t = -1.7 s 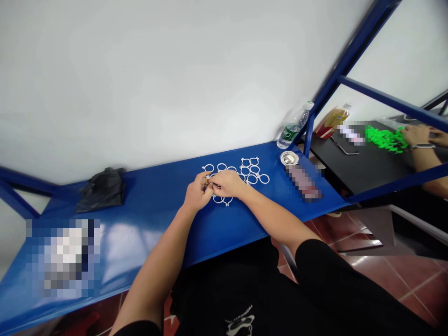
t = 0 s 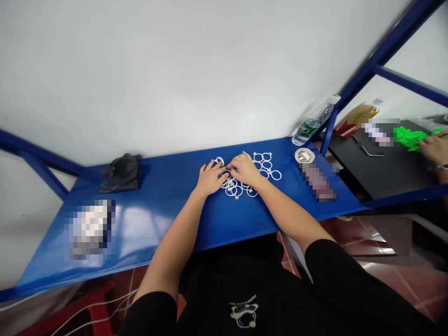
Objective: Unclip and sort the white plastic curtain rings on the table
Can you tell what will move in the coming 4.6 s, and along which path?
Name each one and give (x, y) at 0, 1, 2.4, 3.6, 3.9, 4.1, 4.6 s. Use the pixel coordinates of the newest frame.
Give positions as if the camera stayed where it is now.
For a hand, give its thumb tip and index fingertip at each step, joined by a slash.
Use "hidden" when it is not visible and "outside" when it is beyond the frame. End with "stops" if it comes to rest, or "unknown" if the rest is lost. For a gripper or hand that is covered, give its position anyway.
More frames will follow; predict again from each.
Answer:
white plastic curtain ring: (219, 162) (213, 169) (201, 168) (202, 162) (209, 165) stops
white plastic curtain ring: hidden hidden hidden (236, 158) (238, 154) (242, 150) (242, 150)
left hand: (228, 176)/(229, 170) (208, 166)/(211, 161) (205, 169)/(203, 160) (210, 167)/(208, 161) (212, 166)/(208, 158) (209, 165)/(207, 159) (213, 167)/(215, 164)
right hand: (232, 170)/(229, 171) (233, 174)/(228, 174) (232, 173)/(227, 171) (237, 158)/(231, 156) (237, 159)/(229, 156) (240, 158)/(232, 157) (241, 159)/(233, 158)

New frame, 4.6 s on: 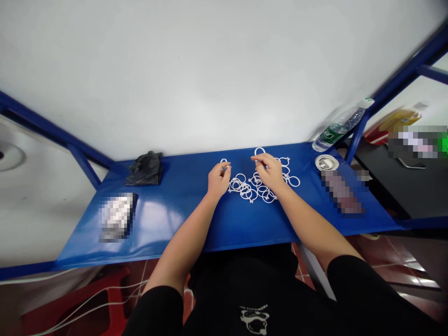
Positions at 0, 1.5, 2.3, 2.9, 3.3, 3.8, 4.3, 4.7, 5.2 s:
pile of white curtain rings: (258, 186) (258, 186) (258, 186) (258, 186) (259, 183) (251, 187) (250, 185) (241, 180) (240, 177)
white plastic curtain ring: (224, 163) (231, 167) (238, 171) hidden hidden hidden hidden hidden hidden
white plastic curtain ring: (260, 152) (251, 160) hidden hidden hidden hidden hidden hidden hidden
left hand: (229, 167)/(230, 164) (225, 175)/(231, 177) (232, 171)/(236, 170) (237, 174)/(237, 170) (249, 193)/(243, 170) (248, 191)/(245, 170) (254, 206)/(252, 172) (241, 193)/(242, 172) (240, 187)/(235, 167)
right hand: (258, 161)/(250, 159) (253, 168)/(244, 166) (251, 165)/(247, 159) (254, 166)/(256, 152) (266, 178)/(268, 165) (251, 183)/(250, 167) (252, 207)/(245, 171) (239, 197)/(235, 169) (243, 178)/(241, 163)

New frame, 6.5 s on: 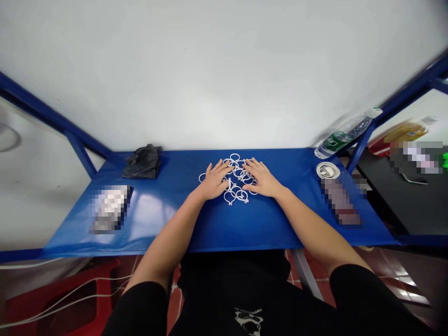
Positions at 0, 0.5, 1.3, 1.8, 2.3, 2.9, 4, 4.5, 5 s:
pile of white curtain rings: (237, 178) (235, 174) (235, 165) stops
white plastic curtain ring: hidden hidden (248, 188) (247, 188) (247, 188) (247, 188) (247, 184) (247, 187) (272, 174)
left hand: (228, 181)/(234, 167) (241, 190)/(237, 166) (238, 188)/(224, 163) (237, 186)/(223, 164) unknown
right hand: (241, 189)/(240, 164) (238, 187)/(236, 165) (244, 187)/(246, 183) (245, 182)/(246, 180) (247, 180)/(247, 179) (243, 193)/(247, 185) (245, 181)/(245, 182) (244, 183)/(244, 186) (268, 163)/(271, 163)

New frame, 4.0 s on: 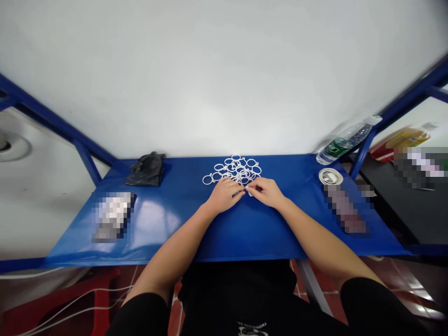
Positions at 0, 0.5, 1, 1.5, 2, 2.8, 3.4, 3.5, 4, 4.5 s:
white plastic curtain ring: (250, 191) (250, 194) (275, 181) stops
white plastic curtain ring: hidden hidden hidden hidden hidden (246, 187) (247, 190) (247, 189) (269, 177) (283, 174)
left hand: (245, 192)/(245, 192) (246, 190)/(246, 193) (217, 172)/(216, 170) (223, 175)/(222, 173) (240, 185)/(239, 178) (243, 188)/(245, 187) (243, 190)/(246, 190) (243, 190)/(245, 190) (240, 187)/(240, 183) (240, 187)/(241, 187)
right hand: (248, 188)/(248, 189) (247, 190)/(247, 193) (271, 170)/(273, 170) (255, 178)/(256, 178) (248, 183)/(251, 185) (247, 188)/(245, 184) (247, 190)/(241, 188) (247, 189)/(241, 186) (264, 174)/(258, 171) (278, 167)/(277, 167)

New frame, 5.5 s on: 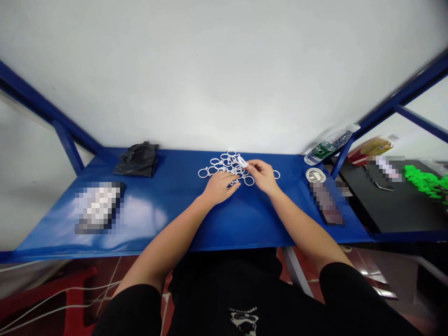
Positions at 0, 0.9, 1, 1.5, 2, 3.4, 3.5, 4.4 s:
white plastic curtain ring: (242, 162) (242, 181) (242, 180) (242, 180) (244, 177) (245, 183) (246, 182) (242, 185)
right hand: (246, 166)/(244, 165) (242, 181)/(238, 183) (242, 182)/(238, 183) (242, 182)/(240, 185) (249, 176)/(244, 174) (248, 186)/(241, 181) (247, 184)/(240, 181) (243, 184)/(236, 182)

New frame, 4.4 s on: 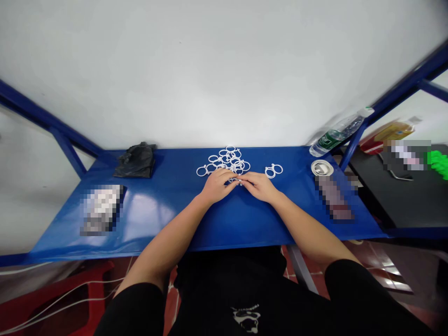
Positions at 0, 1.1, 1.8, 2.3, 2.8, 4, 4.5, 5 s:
white plastic curtain ring: (241, 182) (238, 182) (240, 182) (272, 185) stops
right hand: (242, 181)/(234, 179) (241, 182)/(238, 182) (241, 181)/(237, 181) (265, 164)/(266, 167) (246, 173)/(248, 170) (238, 185)/(235, 180) (241, 180)/(241, 181) (240, 181)/(240, 180)

